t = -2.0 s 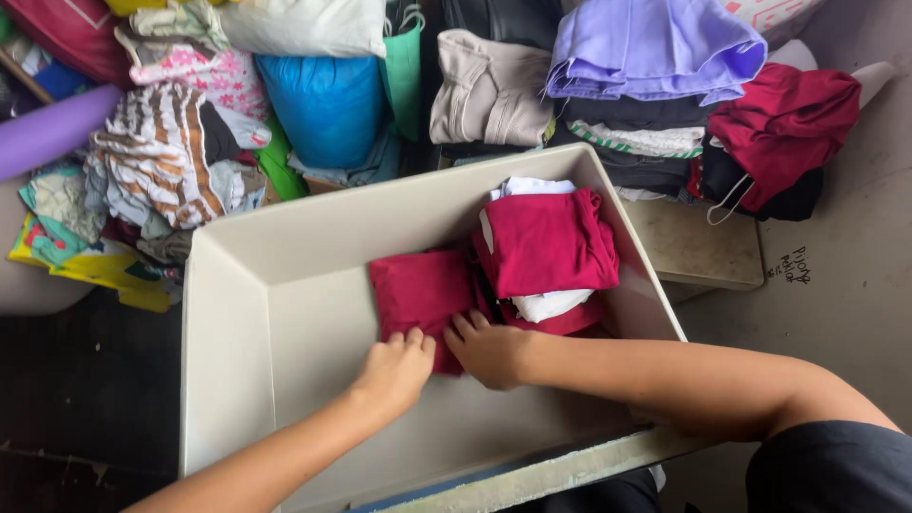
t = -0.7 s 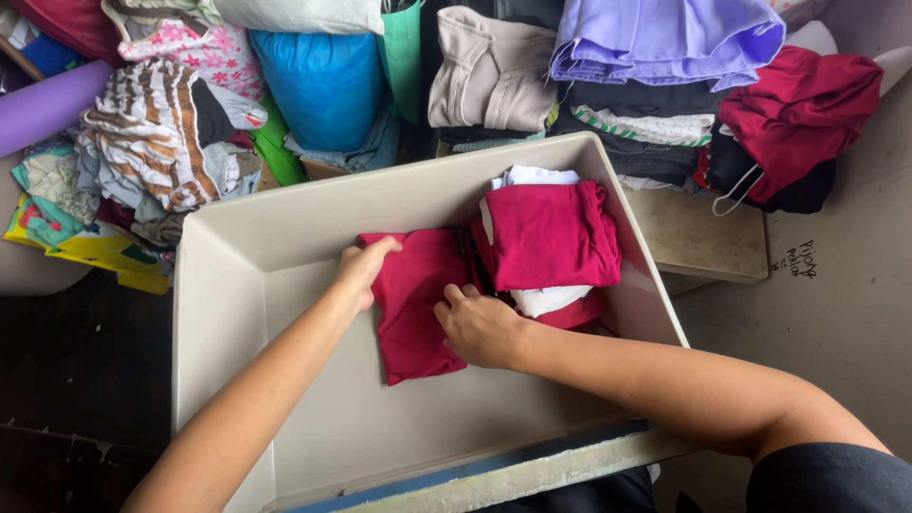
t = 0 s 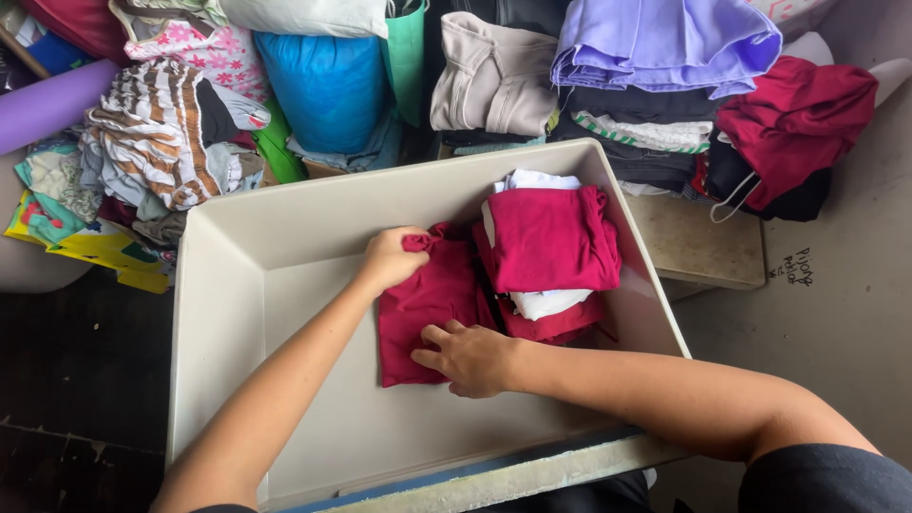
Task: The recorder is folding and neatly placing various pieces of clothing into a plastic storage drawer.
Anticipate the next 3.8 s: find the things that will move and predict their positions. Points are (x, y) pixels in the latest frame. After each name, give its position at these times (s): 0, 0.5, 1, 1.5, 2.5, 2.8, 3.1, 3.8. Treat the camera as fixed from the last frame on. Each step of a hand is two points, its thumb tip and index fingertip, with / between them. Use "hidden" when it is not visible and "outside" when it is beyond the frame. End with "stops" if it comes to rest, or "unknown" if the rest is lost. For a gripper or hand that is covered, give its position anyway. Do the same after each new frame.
folded crimson garment: (432, 306) (429, 298) (420, 304) (393, 279) (434, 312) (442, 317) (441, 317) (481, 400)
purple pleated garment: (664, 43) (664, 43) (664, 43) (664, 43) (664, 43) (664, 43) (664, 43) (641, 44)
left hand: (422, 257)/(425, 236) (447, 313)/(461, 269) (430, 302)/(443, 263) (393, 318)/(369, 262) (389, 295)/(432, 266) (432, 284)/(443, 260) (444, 286)/(447, 264) (596, 34)/(553, 63)
right hand: (454, 392)/(416, 355) (469, 342)/(459, 322) (454, 348)/(428, 334) (464, 302)/(459, 278) (462, 425)/(424, 376) (460, 383)/(424, 347) (479, 390)/(440, 332) (718, 23)/(710, 42)

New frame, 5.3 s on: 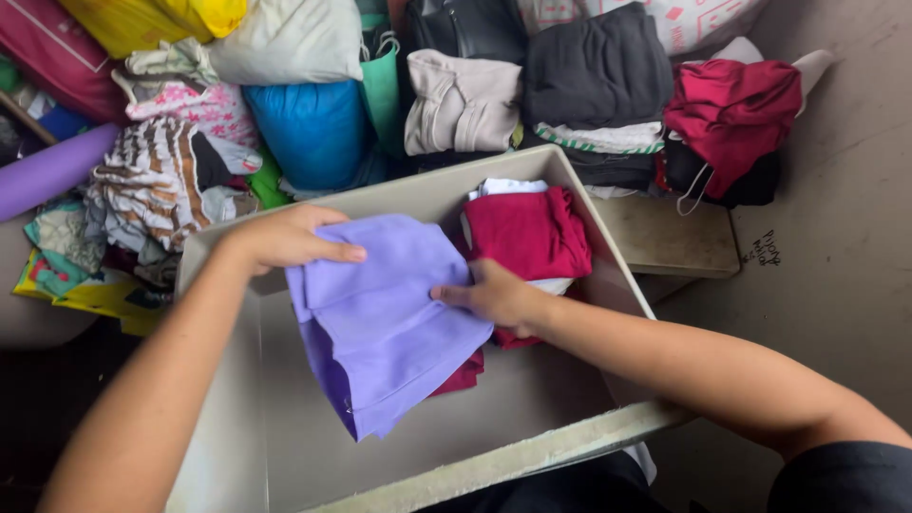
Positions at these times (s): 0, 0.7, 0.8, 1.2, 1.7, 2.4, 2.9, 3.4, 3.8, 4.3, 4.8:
purple pleated garment: (388, 316) (386, 325) (392, 340) (420, 304) stops
folded black garment: (598, 71) (598, 71) (598, 71) (607, 48) (616, 52) (619, 33) (612, 33) (619, 29) (628, 25) (633, 7) (461, 117)
left hand: (361, 256)/(361, 242) (433, 329)/(420, 269) (422, 309)/(416, 272) (582, 137)/(587, 89) (605, 53)/(607, 18) (594, 91)/(612, 27) (599, 82)/(590, 31) (582, 76)/(590, 34) (598, 40)/(604, 7) (600, 31)/outside (488, 221)/(481, 91)
right hand: (433, 294)/(441, 297) (458, 371)/(480, 337) (499, 287)/(501, 263) (625, 126)/(653, 99) (616, 151)/(650, 117) (615, 156)/(646, 123) (617, 150)/(646, 120) (646, 126)/(663, 112) (625, 81)/(599, 81) (664, 25)/(620, 4) (530, 94)/(469, 88)

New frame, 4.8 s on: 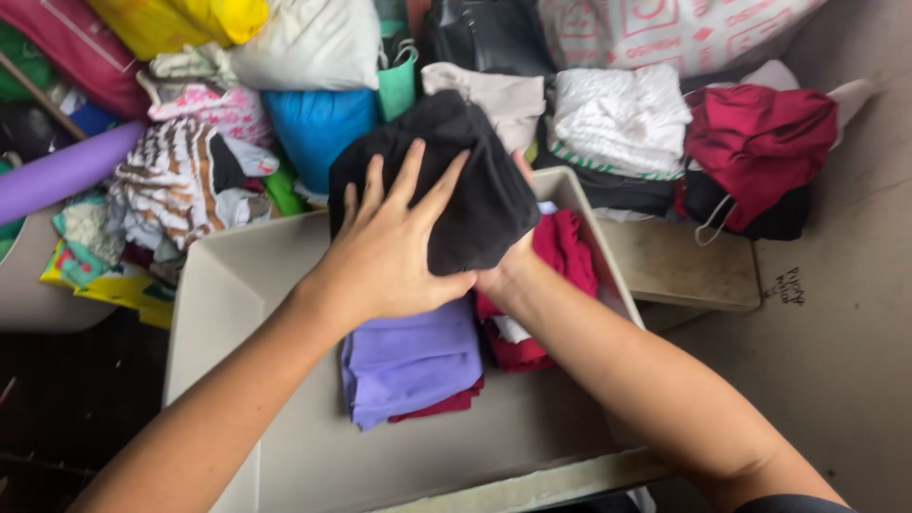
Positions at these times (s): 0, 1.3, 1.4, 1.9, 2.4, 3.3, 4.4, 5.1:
beige plastic storage drawer: (406, 363) (406, 363) (406, 363) (516, 364) (520, 353) (506, 348) stops
folded black garment: (439, 185) (390, 350) (401, 354) (522, 360) stops
white lace garment: (620, 117) (620, 117) (620, 117) (620, 117) (620, 117) (638, 120) (654, 74) (531, 278)
left hand: (468, 288)/(465, 154) (402, 443)/(441, 358) (416, 448)/(456, 360) (519, 453)/(563, 377) (538, 389)/(551, 345) (603, 120)/(618, 100) (623, 65)/(619, 42) (496, 313)/(531, 272)
right hand: (522, 151)/(456, 143) (446, 415)/(456, 412) (453, 423)/(479, 427) (541, 510)/(578, 502) (558, 472)/(563, 462) (584, 336)/(586, 323) (675, 167)/(621, 184) (554, 282)/(561, 266)

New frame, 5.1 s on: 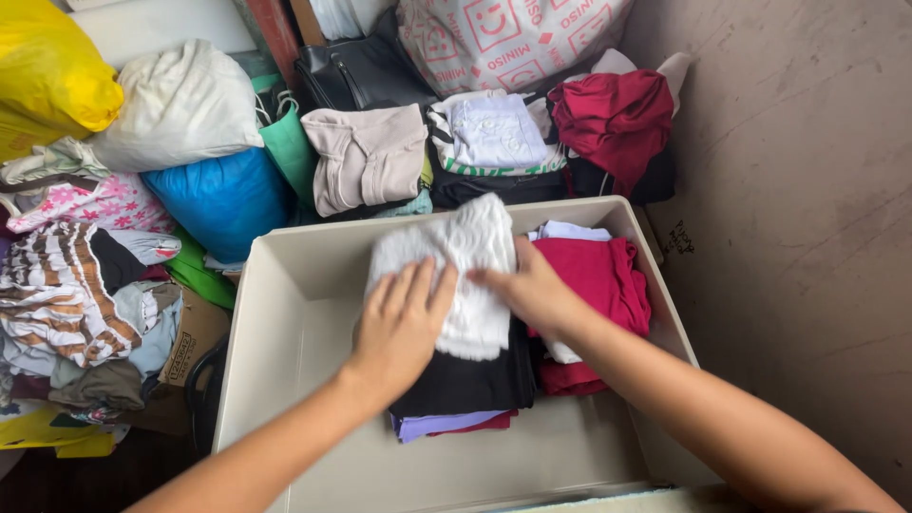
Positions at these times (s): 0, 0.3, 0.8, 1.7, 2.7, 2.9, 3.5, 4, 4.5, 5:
white lace garment: (449, 278) (444, 332) (398, 375) stops
pale lavender buttoned garment: (494, 131) (494, 131) (472, 119) (458, 125) (452, 314) (452, 317) (441, 312) stops
folded beige garment: (365, 157) (365, 157) (365, 157) (365, 157) (365, 157) (365, 157) (360, 141) (359, 142) (349, 133) (311, 250)
left hand: (430, 321)/(449, 272) (470, 430)/(454, 328) (502, 353)/(479, 278) (504, 358)/(487, 278) (475, 318)/(462, 266) (476, 319)/(462, 268) (310, 148)/(297, 165) (318, 142)/(313, 162) (313, 155)/(323, 137) (276, 266)/(290, 261)
right hand: (473, 274)/(478, 257) (477, 326)/(505, 292) (503, 169)/(481, 118) (498, 148)/(485, 111) (457, 412)/(455, 319) (464, 418)/(457, 322) (401, 164)/(421, 163) (382, 157)/(403, 168) (406, 152)/(405, 133) (348, 211)/(337, 184)

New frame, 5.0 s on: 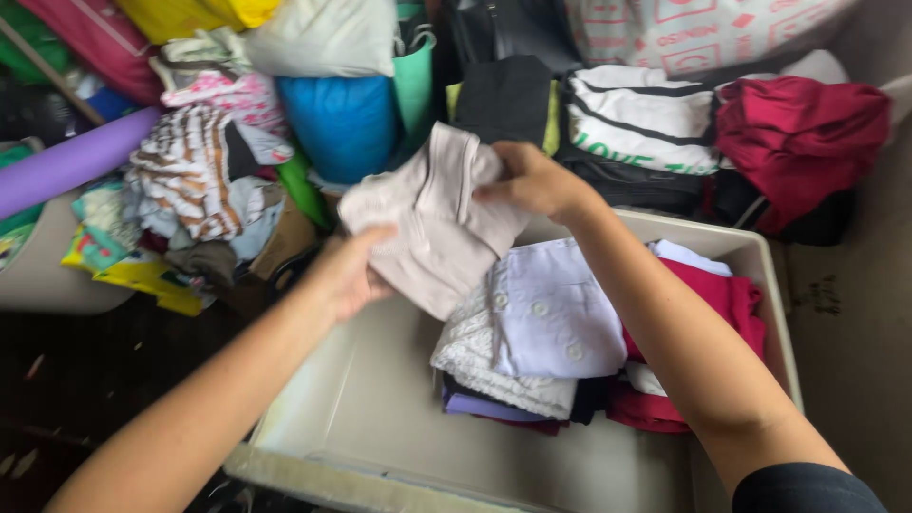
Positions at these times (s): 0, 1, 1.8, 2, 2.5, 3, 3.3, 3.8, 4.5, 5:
folded beige garment: (432, 221) (385, 304) (385, 296) (396, 302) (410, 348) stops
folded charcoal garment: (503, 100) (503, 100) (503, 100) (503, 100) (468, 124) (475, 125) (524, 134) (577, 192) (422, 256) (411, 306)
left hand: (394, 226)/(404, 223) (408, 335)/(380, 317) (424, 363)/(408, 289) (419, 369)/(406, 294) (415, 371)/(403, 295) (416, 367)/(404, 293) (495, 247)/(478, 204) (477, 144)/(465, 133) (395, 223)/(410, 221) (400, 296)/(399, 227)
right hand: (476, 192)/(471, 161) (417, 279)/(403, 252) (431, 316)/(419, 279) (436, 201)/(431, 190) (487, 135)/(525, 112) (492, 127)/(504, 104) (549, 148)/(538, 105) (591, 210)/(577, 159) (449, 257)/(439, 239) (424, 330)/(439, 278)

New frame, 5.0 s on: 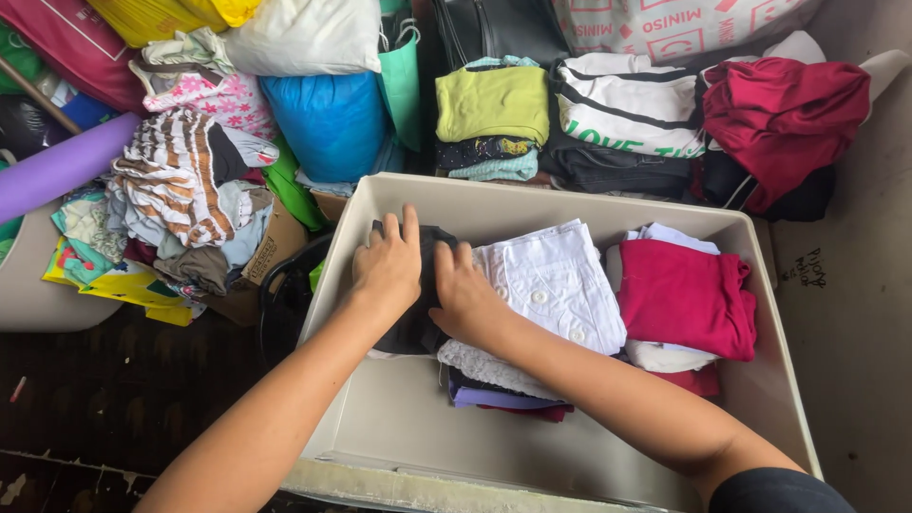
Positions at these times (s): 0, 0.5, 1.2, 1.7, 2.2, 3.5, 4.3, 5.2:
folded charcoal garment: (416, 289) (410, 302) (418, 325) (418, 325) (418, 325) (418, 325) (418, 325) hidden
lime green garment: (492, 104) (492, 104) (499, 94) (523, 72) (415, 283) (405, 303) (417, 299) (417, 299)
navy patterned garment: (484, 148) (484, 148) (484, 148) (484, 148) (484, 148) (484, 148) (481, 117) (495, 108)
left hand: (406, 279)/(404, 208) (430, 327)/(430, 275) (463, 143)/(481, 107) (475, 86)/(473, 70) (381, 272)/(366, 245) (408, 381)/(418, 335) (429, 359)/(420, 318) (436, 351)/(420, 330)
right hand: (432, 313)/(446, 260) (457, 224)/(464, 216) (543, 127)/(530, 115) (571, 69)/(562, 56) (481, 221)/(448, 202) (437, 262)/(432, 238) (502, 162)/(483, 114) (512, 81)/(507, 63)

